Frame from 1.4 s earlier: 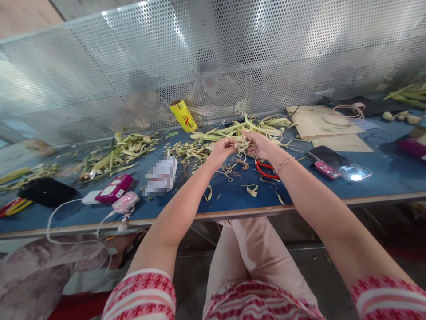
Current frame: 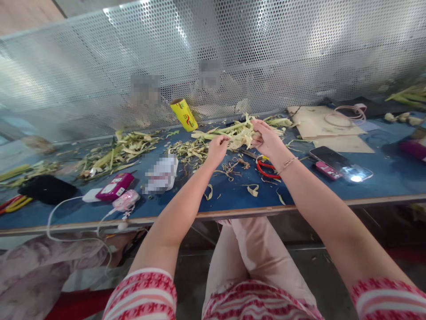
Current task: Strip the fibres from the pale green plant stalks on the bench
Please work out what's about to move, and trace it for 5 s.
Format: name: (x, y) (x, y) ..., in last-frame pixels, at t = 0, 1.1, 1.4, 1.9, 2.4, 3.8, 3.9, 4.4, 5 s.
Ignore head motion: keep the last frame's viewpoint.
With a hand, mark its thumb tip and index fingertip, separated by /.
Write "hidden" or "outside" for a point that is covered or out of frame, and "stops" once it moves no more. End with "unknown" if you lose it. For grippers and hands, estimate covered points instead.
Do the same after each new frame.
pale green plant stalk piece: (244, 138) (243, 138) (241, 137) (240, 137) (239, 136) (239, 132) (239, 132) (236, 134) (233, 137)
left hand: (225, 143)/(231, 142) (240, 143)/(243, 143) (235, 139)/(241, 138) (231, 138)/(237, 135) (234, 137)/(238, 131) (224, 128)/(221, 125) (225, 128)/(221, 125) (235, 132)/(232, 132) (231, 134)/(232, 135)
right hand: (250, 120)/(257, 125) (243, 126)/(250, 131) (243, 126)/(249, 130) (242, 126)/(250, 131) (242, 127)/(247, 132) (243, 124)/(249, 129) (242, 124)/(249, 130) (234, 132)/(241, 139) (229, 139)/(240, 145)

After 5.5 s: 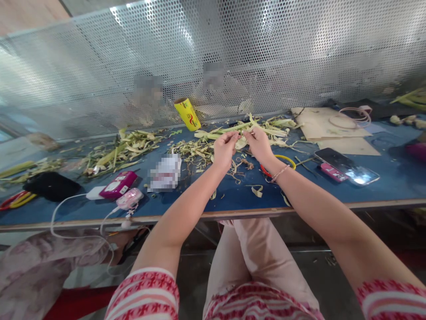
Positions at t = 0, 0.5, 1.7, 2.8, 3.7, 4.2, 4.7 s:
left hand: (239, 132)/(239, 133) (232, 130)/(232, 130) (231, 136)/(233, 131) (243, 138)/(242, 136) (245, 143)/(242, 147) stops
right hand: (240, 131)/(250, 139) (236, 134)/(244, 140) (248, 127)/(249, 134) (248, 133)/(247, 135) (243, 141)/(242, 137) (245, 130)/(248, 133) (244, 133)/(246, 136)

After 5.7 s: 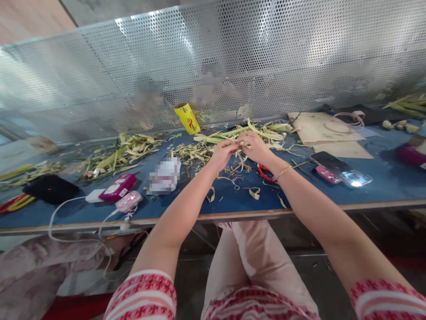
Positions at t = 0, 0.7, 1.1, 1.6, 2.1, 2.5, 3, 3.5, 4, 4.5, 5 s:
pale green plant stalk piece: (240, 145) (238, 146) (239, 146) (238, 148) (246, 149) (247, 146) (242, 146) (240, 147) (242, 148) (245, 152) (239, 148)
left hand: (239, 147)/(237, 149) (236, 142)/(234, 144) (237, 144)/(234, 145) (232, 140)/(229, 141) (237, 146)/(234, 146) (240, 146)/(239, 146) (243, 149)/(240, 152) (240, 144)/(237, 146) (239, 149)/(237, 153) (248, 155)/(249, 155) (239, 144)/(238, 151)
right hand: (239, 145)/(234, 145) (242, 142)/(245, 148) (246, 144)/(245, 146) (238, 150)/(230, 144) (236, 142)/(236, 145) (234, 142)/(239, 144) (238, 138)/(244, 147) (241, 151)/(240, 153) (242, 143)/(244, 144) (246, 149)/(236, 145) (243, 140)/(246, 151)

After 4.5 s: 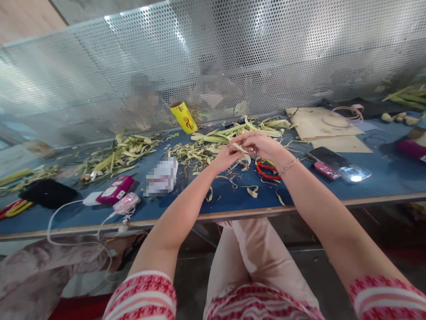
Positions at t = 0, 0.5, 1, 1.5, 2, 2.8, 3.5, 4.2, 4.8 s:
left hand: (246, 153)/(247, 153) (236, 141)/(235, 149) (238, 140)/(237, 149) (241, 147)/(238, 152) (239, 147)/(236, 150) (236, 142)/(235, 145) stops
right hand: (243, 147)/(232, 143) (240, 138)/(243, 148) (235, 137)/(238, 141) (242, 132)/(241, 133) (241, 132)/(241, 131) (240, 140)/(231, 141) (237, 138)/(236, 144) (240, 135)/(240, 134) (242, 132)/(241, 137)

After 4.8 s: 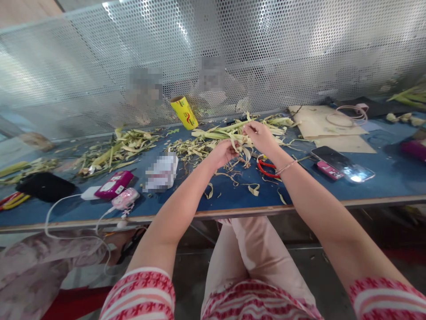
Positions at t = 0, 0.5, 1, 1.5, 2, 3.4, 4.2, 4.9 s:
right hand: (245, 129)/(244, 134) (242, 144)/(239, 143) (241, 133)/(241, 136) (240, 138)/(237, 137) (239, 136)/(244, 138) (240, 128)/(242, 127) (241, 124)/(244, 135) (239, 131)/(242, 132)

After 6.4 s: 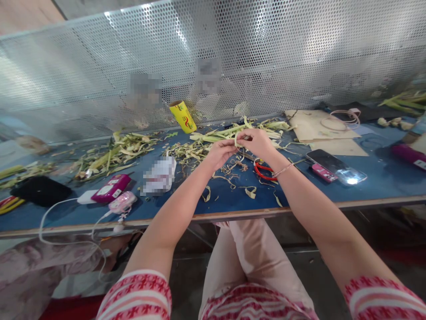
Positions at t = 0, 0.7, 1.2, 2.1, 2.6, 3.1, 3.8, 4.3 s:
left hand: (239, 149)/(238, 143) (238, 150)/(238, 144) (236, 148)/(236, 141) (234, 144)/(230, 135) (236, 145)/(223, 139) (239, 153)/(234, 149) (242, 152)/(240, 140) (230, 136)/(235, 145)
right hand: (238, 142)/(235, 143) (239, 144)/(236, 145) (241, 142)/(238, 142) (239, 133)/(238, 143) (241, 134)/(243, 140) (241, 136)/(247, 139) (245, 132)/(248, 136) (241, 130)/(244, 135)

